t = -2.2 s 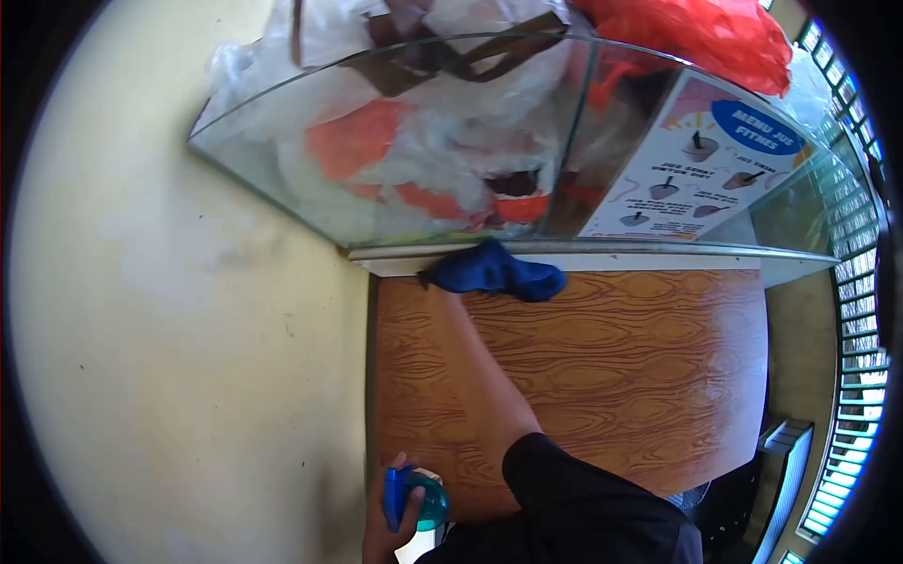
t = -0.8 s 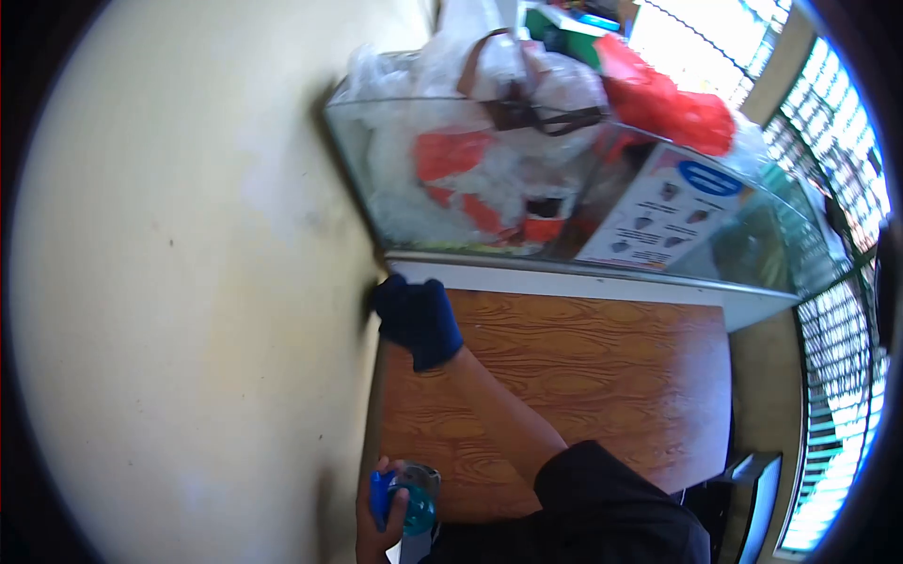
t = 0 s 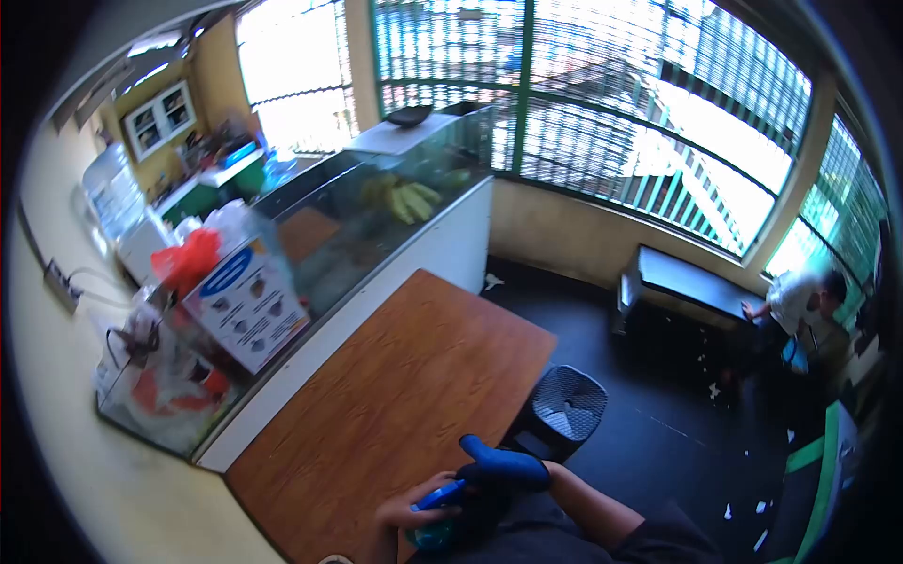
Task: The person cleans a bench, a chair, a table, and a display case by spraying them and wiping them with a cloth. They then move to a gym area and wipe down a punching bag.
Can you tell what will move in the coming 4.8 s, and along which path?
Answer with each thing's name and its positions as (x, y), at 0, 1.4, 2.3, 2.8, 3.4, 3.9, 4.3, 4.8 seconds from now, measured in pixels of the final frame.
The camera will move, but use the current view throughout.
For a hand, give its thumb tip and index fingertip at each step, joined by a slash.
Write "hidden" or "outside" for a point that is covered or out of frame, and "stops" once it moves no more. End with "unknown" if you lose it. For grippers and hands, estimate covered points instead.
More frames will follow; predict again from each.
blue cleaning cloth: (501, 468) (752, 515) hidden hidden hidden hidden hidden hidden
teal spray bottle with blue trigger: (433, 520) (783, 454) hidden hidden hidden hidden hidden hidden
left hand: (455, 513)/(467, 489) (786, 463)/(787, 470) unknown
right hand: (469, 483)/(456, 478) (756, 526)/(752, 519) unknown

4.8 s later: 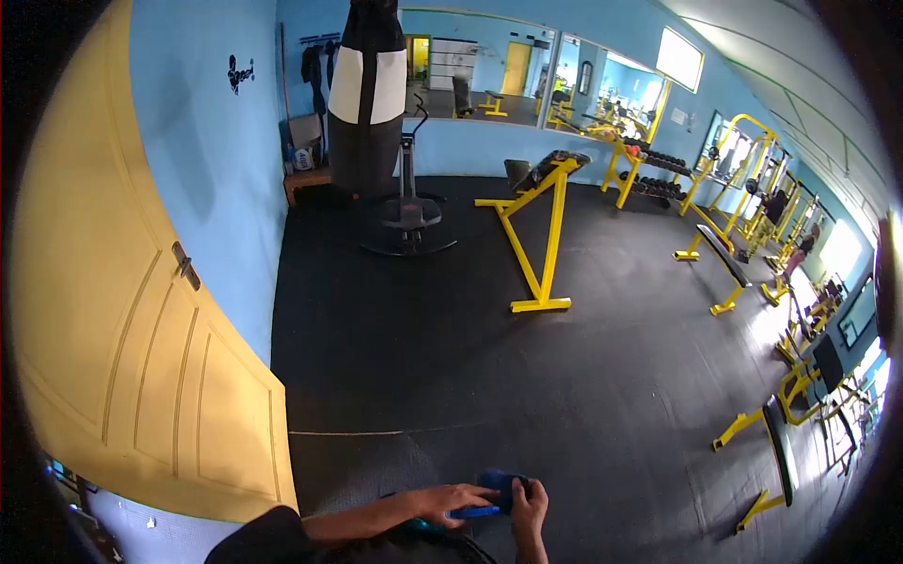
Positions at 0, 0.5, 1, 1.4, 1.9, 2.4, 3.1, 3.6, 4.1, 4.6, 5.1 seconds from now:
blue cleaning cloth: (502, 486) (493, 339) (503, 281) (451, 203) (384, 182) (347, 154) (316, 158) (318, 122) (379, 50) (367, 114) (354, 115)
teal spray bottle with blue trigger: (440, 520) (471, 366) (460, 268) (426, 208) (387, 186) (358, 169) (364, 110) (382, 142) (406, 157) (402, 163) (396, 154)
black and white Everlast punching bag: (367, 96) (367, 96) (367, 96) (367, 96) (367, 96) (367, 96) (367, 96) (367, 96) (370, 86) (340, 98) (357, 96)
left hand: (466, 524)/(494, 504) (486, 370)/(495, 346) (471, 262)/(475, 254) (430, 203)/(426, 202) (385, 182)/(377, 184) (352, 166)/(342, 169) (361, 107)/(365, 103) (381, 140)/(388, 139) (400, 145)/(403, 159) (395, 150)/(396, 168) (390, 141)/(397, 155)
right hand: (514, 482)/(514, 487) (494, 336)/(496, 337) (504, 272)/(504, 273) (448, 202)/(448, 203) (385, 176)/(383, 177) (348, 155)/(343, 157) (307, 151)/(302, 157) (317, 120)/(314, 121) (386, 48)/(390, 29) (375, 121)/(385, 111) (374, 124)/(374, 104)

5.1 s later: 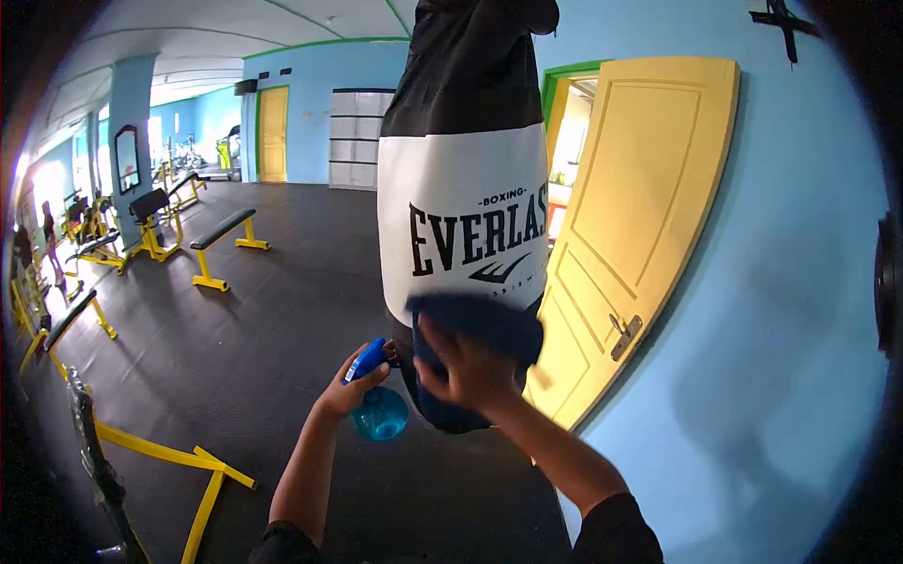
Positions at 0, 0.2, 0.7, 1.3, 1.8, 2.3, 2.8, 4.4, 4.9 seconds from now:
blue cleaning cloth: (473, 345) (478, 380) (478, 287) (465, 193) (463, 276) (486, 413) (560, 193) (461, 291) (409, 267)
teal spray bottle with blue trigger: (377, 399) (374, 394) (356, 350) (378, 304) (396, 314) (382, 316) (370, 313) (367, 371) (384, 382)
black and white Everlast punching bag: (464, 223) (453, 225) (463, 219) (491, 216) (542, 221) (537, 243) (482, 225) (571, 244) (575, 240)
left hand: (389, 370)/(387, 345) (385, 359)/(384, 341) (373, 315)/(374, 292) (400, 270)/(407, 254) (418, 280)/(428, 258) (406, 283)/(412, 258) (390, 275)/(394, 254) (380, 360)/(412, 324) (397, 374)/(420, 343)
right hand: (423, 363)/(426, 313) (444, 397)/(443, 353) (426, 315)/(436, 256) (427, 219)/(448, 132) (433, 302)/(429, 243) (468, 421)/(473, 396) (547, 182)/(603, 138) (430, 323)/(432, 271) (389, 280)/(401, 244)

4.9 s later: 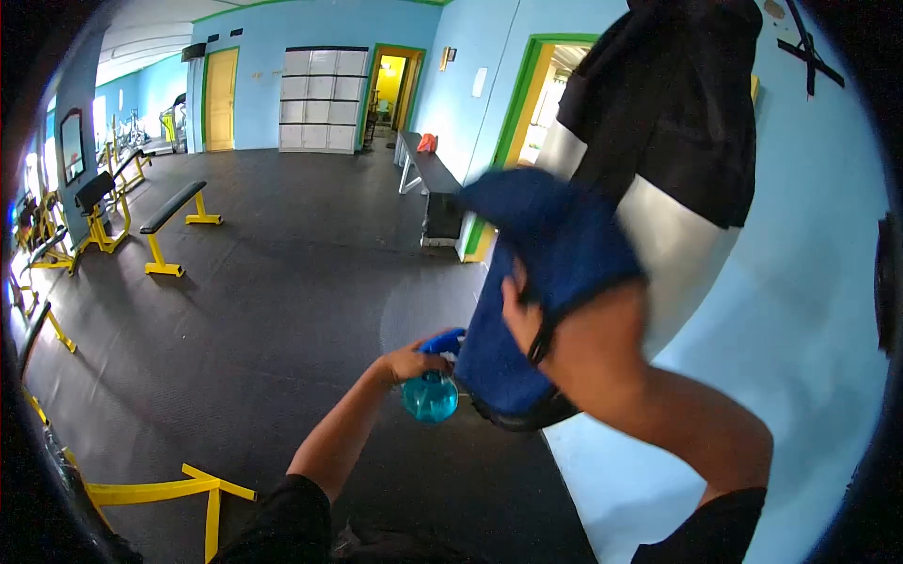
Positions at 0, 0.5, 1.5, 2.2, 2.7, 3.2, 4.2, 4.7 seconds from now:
blue cleaning cloth: (536, 275) (521, 364) (560, 377) (630, 207) (525, 364) (569, 471) hidden hidden
teal spray bottle with blue trigger: (430, 384) (416, 418) (420, 447) (414, 424) (393, 450) (461, 511) outside outside
black and white Everlast punching bag: (635, 233) (683, 288) (721, 323) (678, 281) (684, 280) (624, 252) hidden hidden
left hand: (449, 374)/(462, 334) (438, 412)/(472, 378) (445, 456)/(488, 422) (430, 433)/(471, 397) (407, 459)/(440, 441) (466, 508)/(492, 488) outside outside
right hand: (509, 291)/(520, 246) (503, 362)/(513, 342) (557, 366)/(573, 357) (584, 244)/(627, 218) (517, 377)/(549, 318) (572, 454)/(585, 457) outside unknown

